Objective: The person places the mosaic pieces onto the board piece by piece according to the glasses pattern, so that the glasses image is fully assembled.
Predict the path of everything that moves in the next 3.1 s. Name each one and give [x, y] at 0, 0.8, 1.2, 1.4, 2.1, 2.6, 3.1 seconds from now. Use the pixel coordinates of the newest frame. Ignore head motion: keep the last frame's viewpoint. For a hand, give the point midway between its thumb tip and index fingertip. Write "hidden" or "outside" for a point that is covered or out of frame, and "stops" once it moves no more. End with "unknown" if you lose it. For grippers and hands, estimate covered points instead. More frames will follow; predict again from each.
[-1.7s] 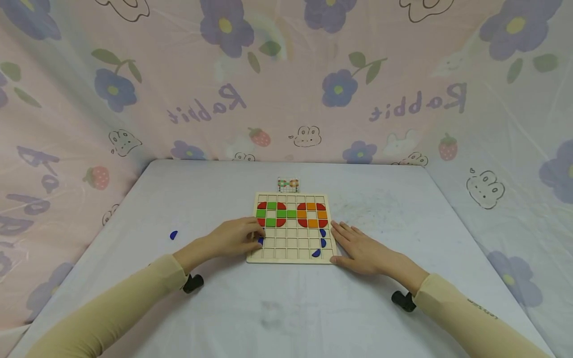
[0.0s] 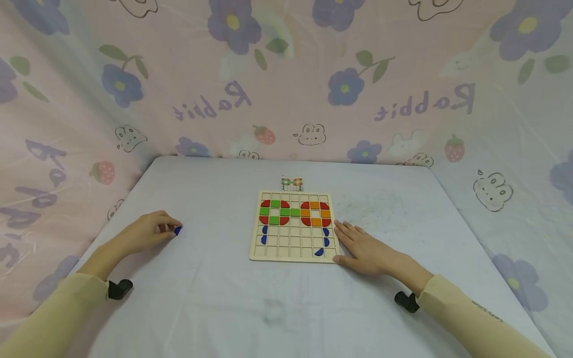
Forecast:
blue semicircle mosaic piece: [177, 231] [194, 229] [223, 230] [240, 236] [269, 249] [271, 251] [272, 253]
left hand: [177, 232] [195, 233] [224, 234] [241, 238] [272, 252] stops

